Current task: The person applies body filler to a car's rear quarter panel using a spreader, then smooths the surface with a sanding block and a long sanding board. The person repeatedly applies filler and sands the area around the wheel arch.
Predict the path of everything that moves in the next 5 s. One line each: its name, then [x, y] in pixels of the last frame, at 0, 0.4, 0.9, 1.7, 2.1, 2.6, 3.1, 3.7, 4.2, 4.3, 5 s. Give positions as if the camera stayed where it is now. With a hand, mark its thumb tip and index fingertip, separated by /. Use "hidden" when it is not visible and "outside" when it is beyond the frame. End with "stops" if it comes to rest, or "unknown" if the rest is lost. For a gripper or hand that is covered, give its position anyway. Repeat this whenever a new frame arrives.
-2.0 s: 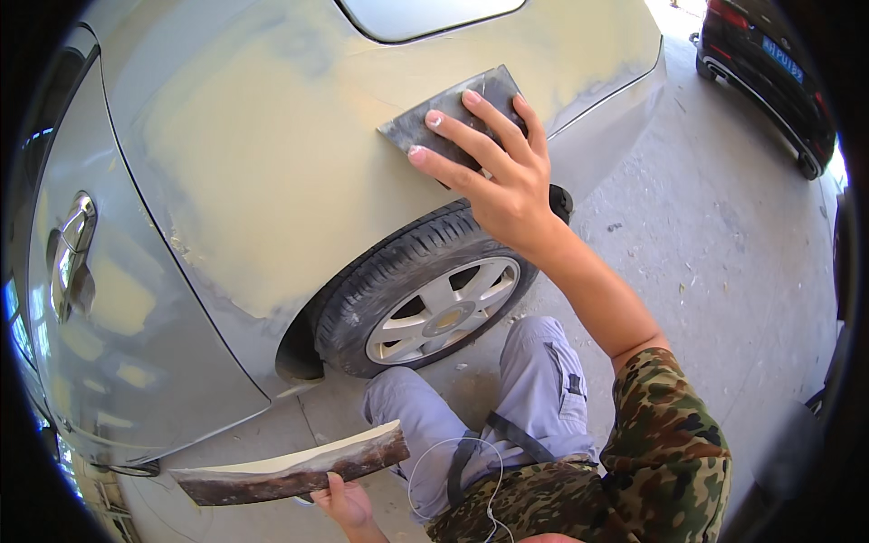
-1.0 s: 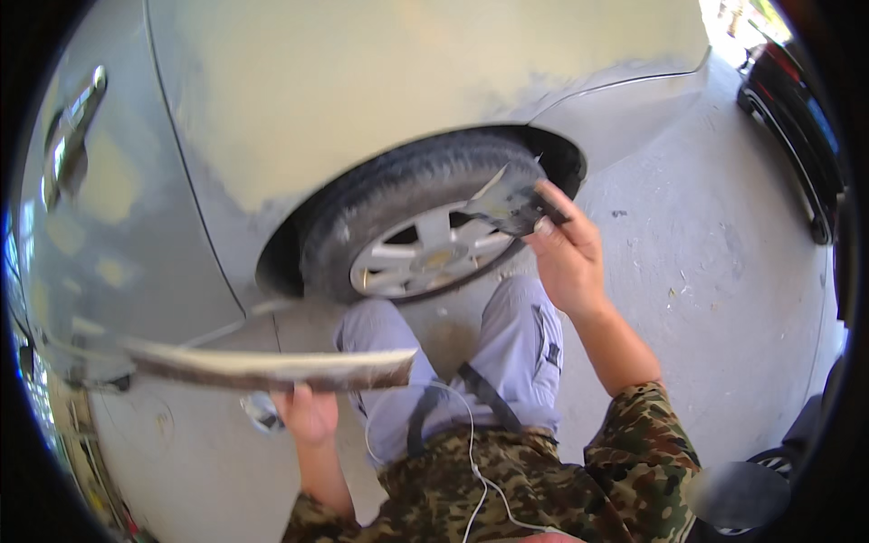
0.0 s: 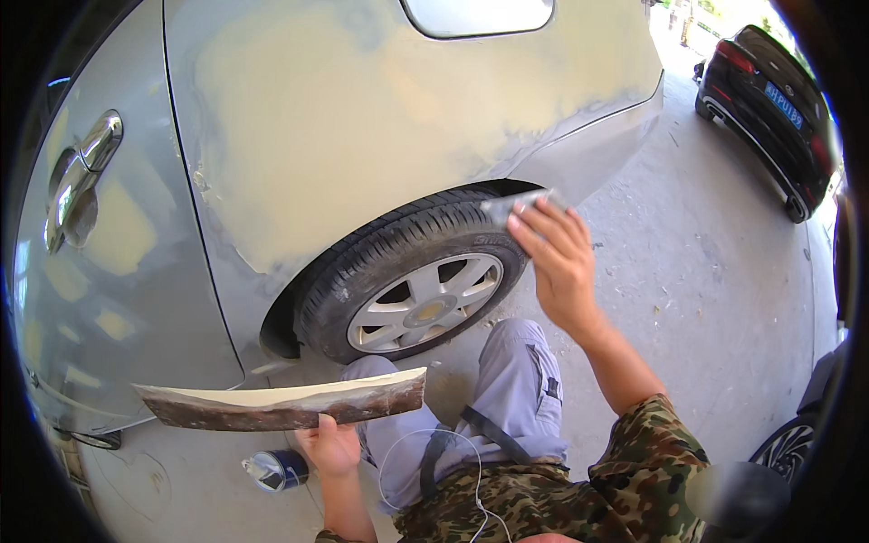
dark rectangular filler spreader: [523, 208] [509, 99] [449, 26] [490, 129] [504, 173] [489, 304] [487, 291] [477, 219] [290, 81] [284, 96] [321, 219]
long rusty metal skimming blade: [285, 403] [282, 415] [286, 415] [292, 415] [291, 416] [303, 407] [287, 410] [269, 433] [265, 431] [265, 432] [264, 441]
left hand: [324, 422]/[309, 395] [326, 433]/[313, 404] [332, 432]/[317, 405] [337, 432]/[325, 405] [337, 436]/[325, 408] [341, 433]/[324, 400] [323, 430]/[306, 400] [316, 440]/[295, 419] [310, 439]/[288, 421] [308, 439]/[288, 422] [298, 450]/[279, 430]
right hand: [533, 249]/[506, 224] [492, 135]/[465, 108] [432, 65]/[397, 48] [471, 176]/[445, 165] [494, 211]/[469, 202] [513, 329]/[495, 309] [511, 310]/[480, 300] [474, 253]/[451, 237] [295, 118]/[248, 115] [290, 127]/[245, 125] [310, 263]/[288, 252]

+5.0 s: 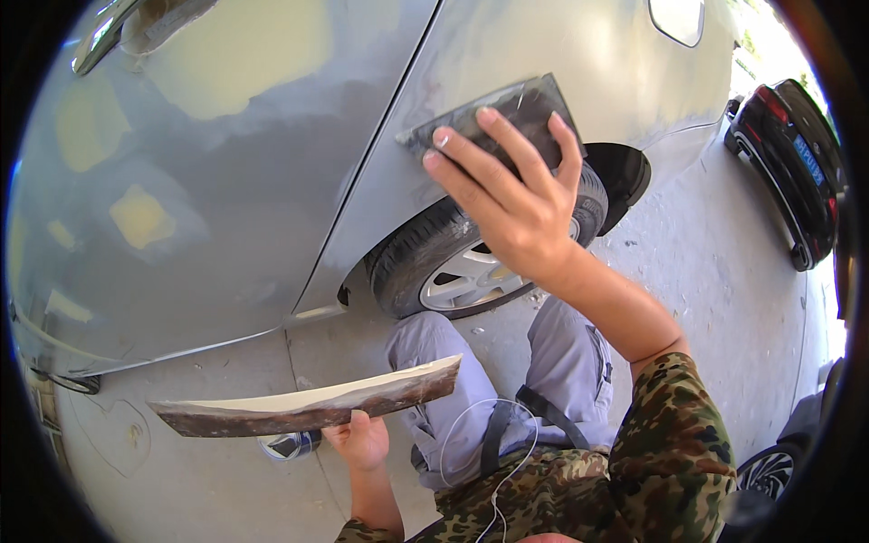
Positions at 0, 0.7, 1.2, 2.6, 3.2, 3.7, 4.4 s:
dark rectangular filler spreader: [496, 133] [520, 262] [523, 326] outside [464, 215] [543, 45] outside
long rusty metal skimming blade: [312, 407] [344, 363] [353, 347] [302, 363] [313, 361] [309, 360] [296, 372]
left hand: [355, 420]/[335, 394] [371, 391]/[355, 355] [404, 369]/[391, 332] [355, 373]/[332, 343] [358, 379]/[341, 346] [336, 382]/[319, 343] [335, 392]/[312, 359]
right hand: [461, 182]/[441, 162] [541, 289]/[521, 249] [560, 332]/[532, 325] outside [531, 230]/[466, 224] [556, 96]/[520, 63] [475, 22]/[427, 14]

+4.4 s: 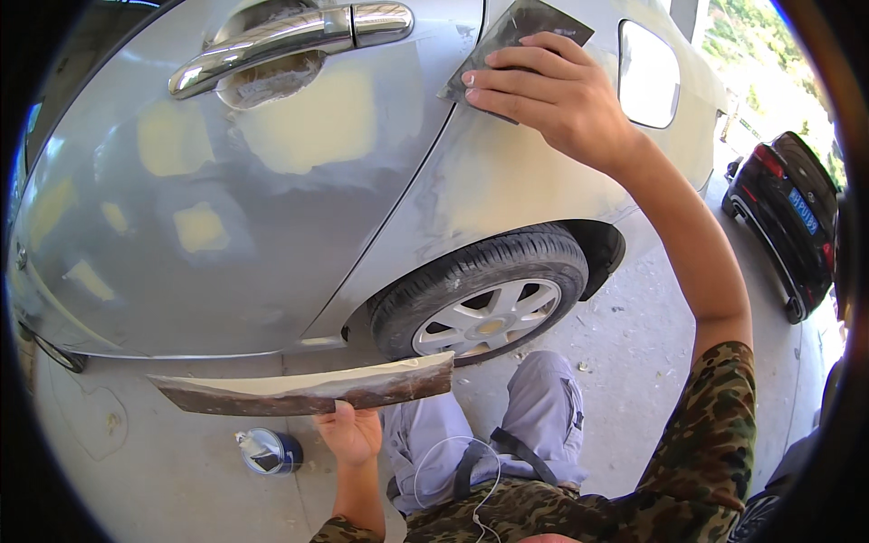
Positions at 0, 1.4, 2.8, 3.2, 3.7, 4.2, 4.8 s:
dark rectangular filler spreader: [516, 57] [577, 346] [600, 357] [601, 335] [582, 330] [554, 351] [535, 345]
long rusty metal skimming blade: [307, 390] [453, 363] [514, 348] [515, 351] [507, 359] [482, 362] [473, 357]
left hand: [341, 412]/[324, 379] [441, 390]/[431, 359] [509, 371]/[503, 345] [517, 372]/[517, 347] [522, 378]/[526, 352] [531, 380]/[531, 368] [527, 402]/[520, 385]
right hand: [513, 102]/[477, 91] [588, 355]/[580, 342] [615, 353]/[608, 344] [619, 331]/[612, 321] [598, 322]/[588, 316] [562, 334]/[555, 339] [542, 329]/[545, 343]

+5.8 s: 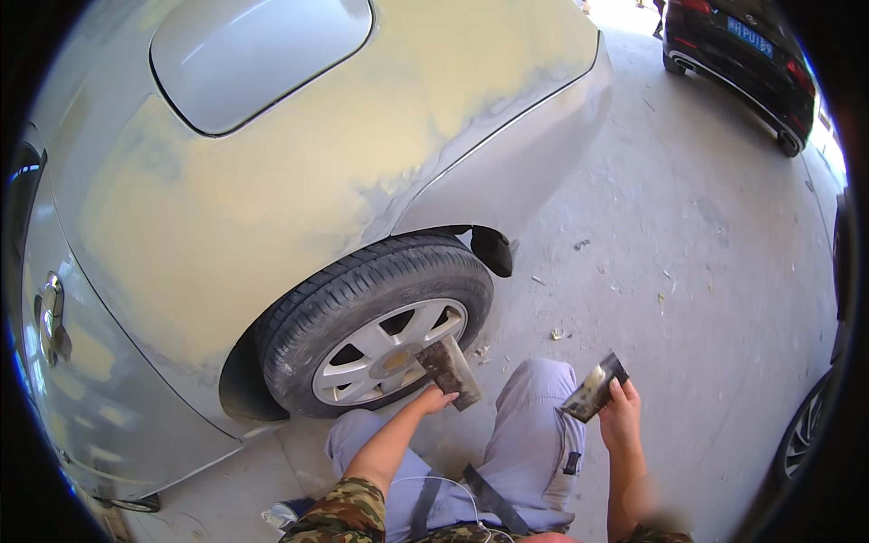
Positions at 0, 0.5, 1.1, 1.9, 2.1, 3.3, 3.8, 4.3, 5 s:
dark rectangular filler spreader: [595, 388] [562, 349] [388, 107] [391, 110] [371, 124] [455, 170] [428, 109] [454, 77] [441, 42]
left hand: [457, 395]/[456, 393] [449, 399]/[446, 400] [376, 422]/[371, 418] stops
right hand: [613, 380]/[606, 370] [585, 337]/[576, 323] [386, 144]/[363, 125] [389, 139]/[356, 125] [377, 159]/[344, 140] [457, 199]/[432, 192] [431, 143]/[403, 131] [454, 114]/[427, 97] [448, 78]/[415, 67]

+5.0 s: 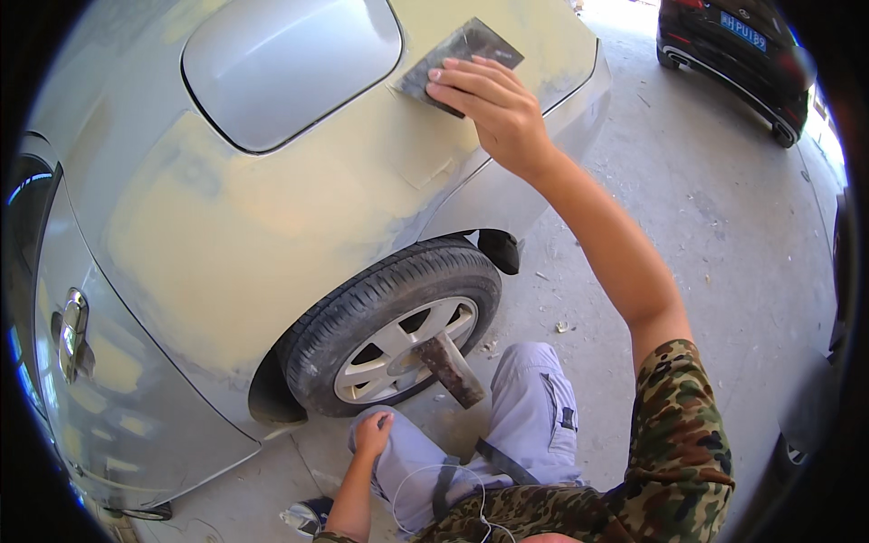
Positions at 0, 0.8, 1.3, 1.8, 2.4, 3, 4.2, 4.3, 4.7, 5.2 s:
dark rectangular filler spreader: [459, 65] [482, 67] [480, 56] [474, 36] [460, 125] [469, 41] [523, 312] [504, 332] [472, 359] [446, 369]
left hand: [392, 417]/[388, 415] [393, 417]/[388, 415] [393, 416]/[388, 415] [393, 416]/[388, 415] [393, 419]/[388, 417] [391, 417]/[387, 416] [355, 496]/[355, 495] [346, 516]/[348, 518] [324, 524]/[318, 539] [306, 537]/[307, 537]
right hand: [464, 98]/[436, 88] [484, 89]/[453, 73] [476, 80]/[445, 61] [490, 58]/[457, 36] [462, 153]/[433, 143] [481, 62]/[447, 48] [546, 316]/[538, 293] [526, 335]/[516, 315] [487, 361]/[475, 344] [468, 371]/[452, 347]

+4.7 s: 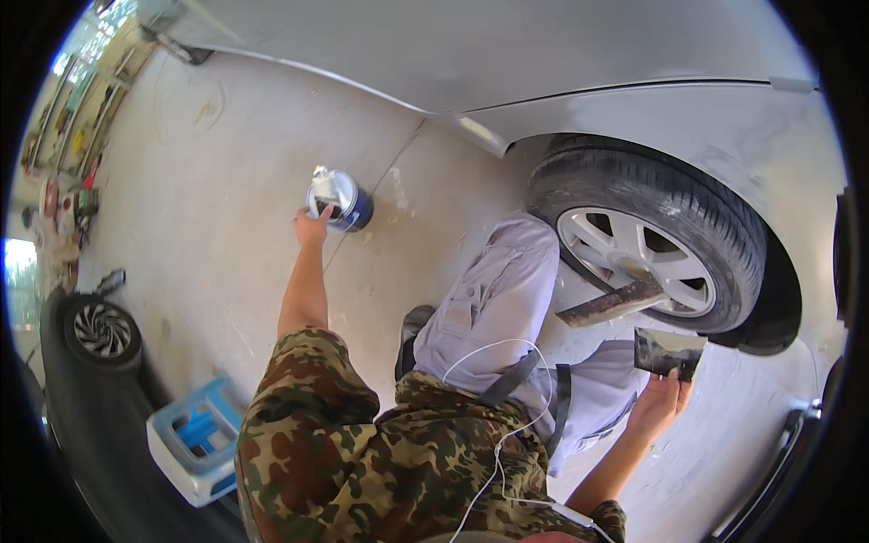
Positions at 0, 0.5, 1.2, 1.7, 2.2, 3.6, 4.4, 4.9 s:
dark rectangular filler spreader: [668, 354] [675, 350] [712, 383] [709, 362] [780, 377] hidden [816, 372] hidden
small black-handled putty knife: [324, 194] [307, 201] [654, 362] [675, 346] [657, 329] [640, 340] stops
left hand: [331, 209]/[304, 210] [306, 207]/[303, 204] [628, 351]/[629, 340] [647, 346]/[650, 337] [631, 329]/[627, 323] [609, 338]/[603, 336] [612, 340]/[608, 334] [614, 342]/[612, 336]
right hand: [672, 374]/[684, 355] [678, 374]/[694, 350] [700, 403]/[720, 378] [685, 402]/[709, 384] [756, 401]/[777, 389] unknown

